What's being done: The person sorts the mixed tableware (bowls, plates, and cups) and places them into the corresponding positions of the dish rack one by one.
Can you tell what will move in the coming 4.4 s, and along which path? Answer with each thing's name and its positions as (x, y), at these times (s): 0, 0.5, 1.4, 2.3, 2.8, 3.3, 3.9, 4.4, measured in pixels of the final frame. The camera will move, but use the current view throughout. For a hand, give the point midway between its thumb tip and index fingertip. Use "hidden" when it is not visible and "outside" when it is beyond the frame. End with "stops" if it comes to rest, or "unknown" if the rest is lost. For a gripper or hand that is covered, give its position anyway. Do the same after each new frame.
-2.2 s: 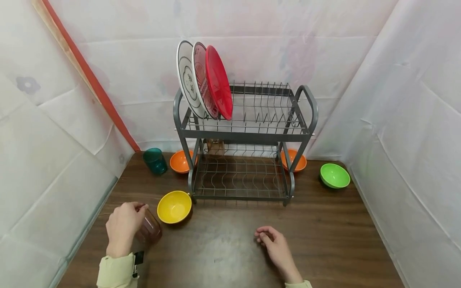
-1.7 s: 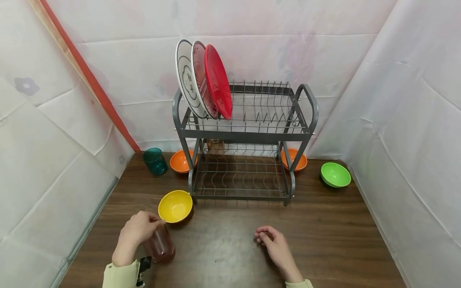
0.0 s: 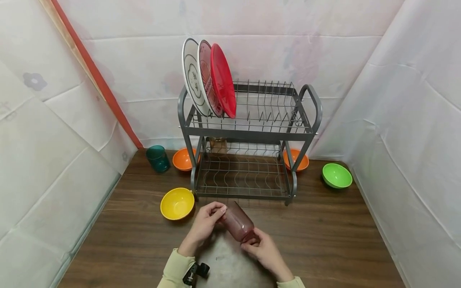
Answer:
translucent pink cup: (237, 222) (244, 218) (252, 216) (249, 212) (255, 197) (256, 178) (251, 157) (245, 148)
left hand: (220, 210) (223, 213) (238, 230) (240, 233) (237, 232) (221, 226) (212, 227) (215, 228)
right hand: (237, 243) (243, 233) (250, 219) (245, 211) (251, 195) (252, 178) (248, 156) (241, 146)

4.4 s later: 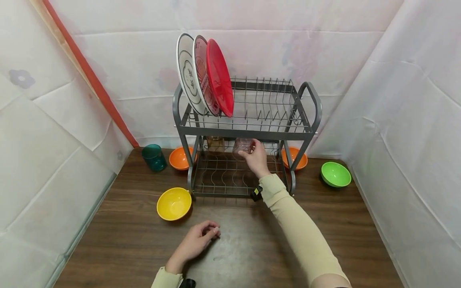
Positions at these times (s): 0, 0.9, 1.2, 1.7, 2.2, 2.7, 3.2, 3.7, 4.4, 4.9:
left hand: (213, 229) (228, 232) (229, 232) (224, 230) (212, 220) (202, 209) (180, 193) (162, 179) (149, 161) (149, 161)
right hand: (239, 145) (232, 143) (233, 141) (237, 144) (246, 161) (246, 187) (247, 207) (255, 217) (262, 217) (262, 219)

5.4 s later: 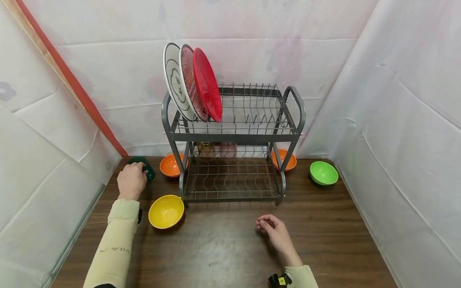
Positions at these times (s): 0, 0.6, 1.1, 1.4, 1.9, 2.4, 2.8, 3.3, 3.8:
translucent teal cup: (141, 169) (134, 173) (135, 175) (140, 177) (154, 194) (170, 205) (193, 210) (221, 217) (229, 217)
left hand: (137, 170) (131, 173) (133, 176) (138, 179) (146, 190) (161, 201) (185, 209) (216, 221) (226, 230)
right hand: (254, 222) (253, 223) (252, 224) (251, 224) (249, 225) (246, 225) (237, 229) (224, 237) (232, 226)

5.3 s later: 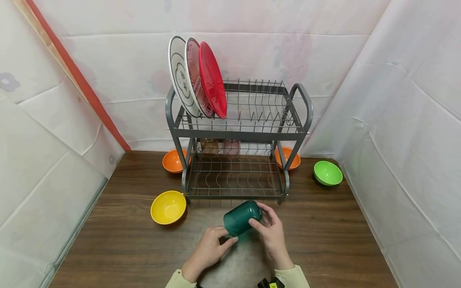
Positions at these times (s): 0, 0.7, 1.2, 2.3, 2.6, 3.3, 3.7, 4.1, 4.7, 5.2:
translucent teal cup: (243, 218) (246, 209) (253, 177) (256, 150) (256, 148) stops
left hand: (232, 238) (226, 237) (210, 227) (209, 225) (213, 227) (214, 228) (215, 228) (214, 224) (211, 215) (212, 216)
right hand: (247, 212) (242, 208) (248, 177) (252, 143) (254, 136) (254, 138) (251, 151) (242, 183) (249, 217) (261, 218)

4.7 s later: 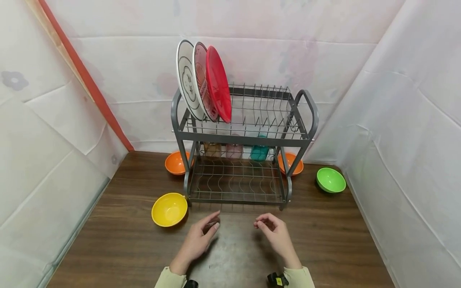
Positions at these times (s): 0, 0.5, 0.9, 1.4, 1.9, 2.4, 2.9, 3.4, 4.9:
green bowl: (331, 180) (331, 180) (331, 180) (331, 180) (331, 181) (329, 188) (328, 195) (322, 202) (248, 242)
left hand: (213, 219) (213, 220) (216, 222) (221, 226) (221, 229) (221, 230) (220, 231) (217, 229) (226, 232)
right hand: (251, 222) (263, 223) (286, 213) (314, 195) (318, 193) (318, 197) (313, 201) (307, 208) (244, 247)

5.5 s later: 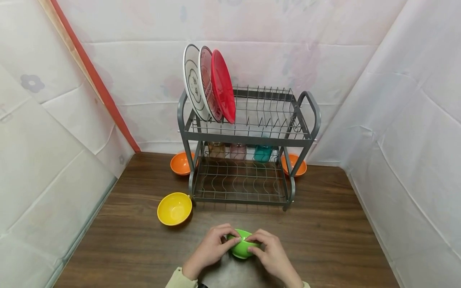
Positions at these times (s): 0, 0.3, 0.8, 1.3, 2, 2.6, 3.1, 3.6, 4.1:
green bowl: (243, 244) (244, 244) (242, 231) (247, 219) (249, 186) (262, 178) (266, 178) (268, 178) (273, 177)
left hand: (235, 241) (236, 242) (238, 235) (242, 225) (248, 195) (260, 191) (265, 191) (267, 193) (273, 196)
right hand: (239, 247) (240, 246) (247, 237) (258, 231) (258, 237) stops

